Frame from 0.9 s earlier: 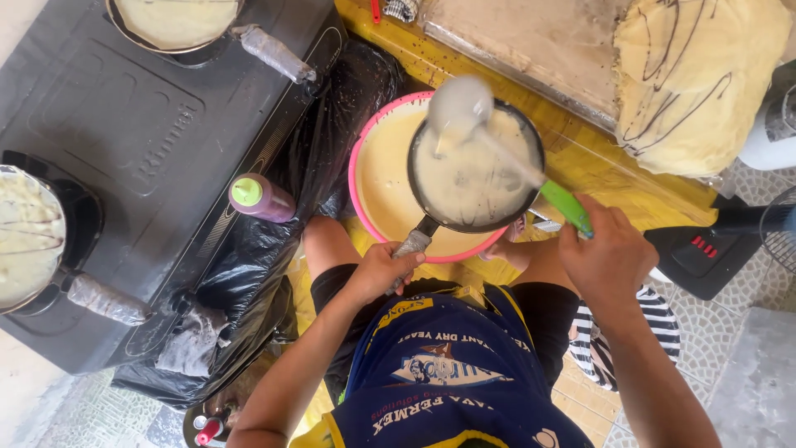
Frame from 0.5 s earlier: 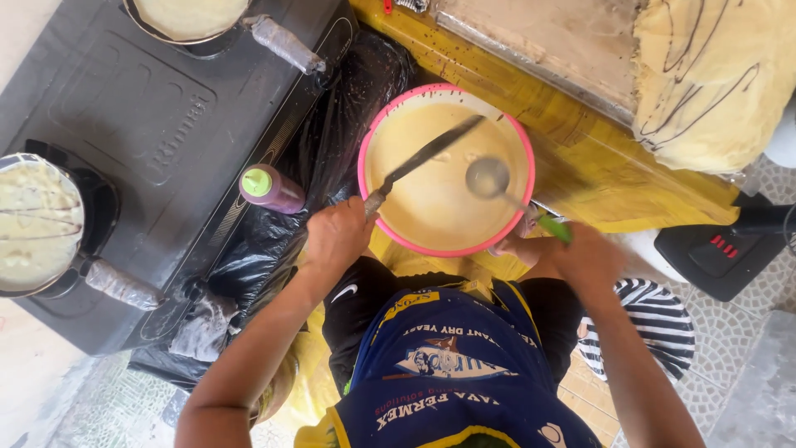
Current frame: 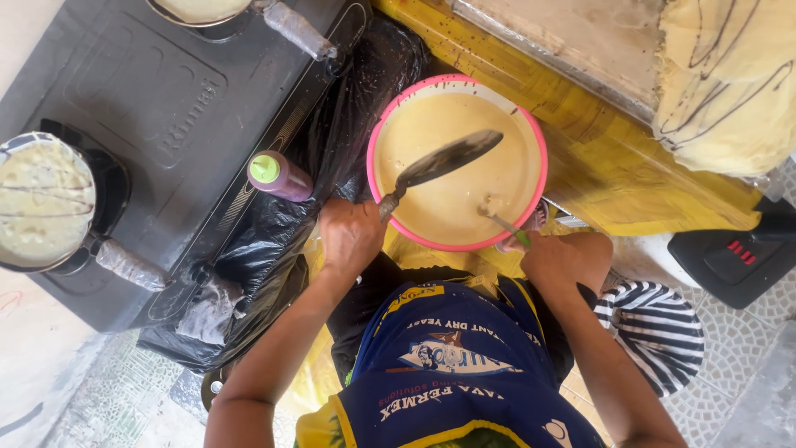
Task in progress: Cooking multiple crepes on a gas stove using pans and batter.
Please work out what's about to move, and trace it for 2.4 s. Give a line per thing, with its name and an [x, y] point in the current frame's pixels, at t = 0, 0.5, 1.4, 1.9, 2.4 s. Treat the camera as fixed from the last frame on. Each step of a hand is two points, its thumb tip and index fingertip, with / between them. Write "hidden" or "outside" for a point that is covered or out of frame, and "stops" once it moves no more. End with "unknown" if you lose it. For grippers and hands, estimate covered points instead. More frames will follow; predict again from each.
black crepe pan with wrapped handle: [449, 159] [433, 158] [269, 21] outside outside
black crepe pan with wrapped handle: [201, 9] [201, 9] outside [492, 9] outside
metal ladle with green handle: [505, 225] [498, 236] [505, 242] stops
left hand: [393, 204]/[368, 212] [379, 215]/[372, 223] [340, 143]/[351, 155] [266, 12]/[296, 31] [345, 111]/[376, 141]
right hand: [536, 250]/[531, 234] [509, 251]/[516, 234] outside [577, 137]/[540, 130] [695, 223]/[710, 216]

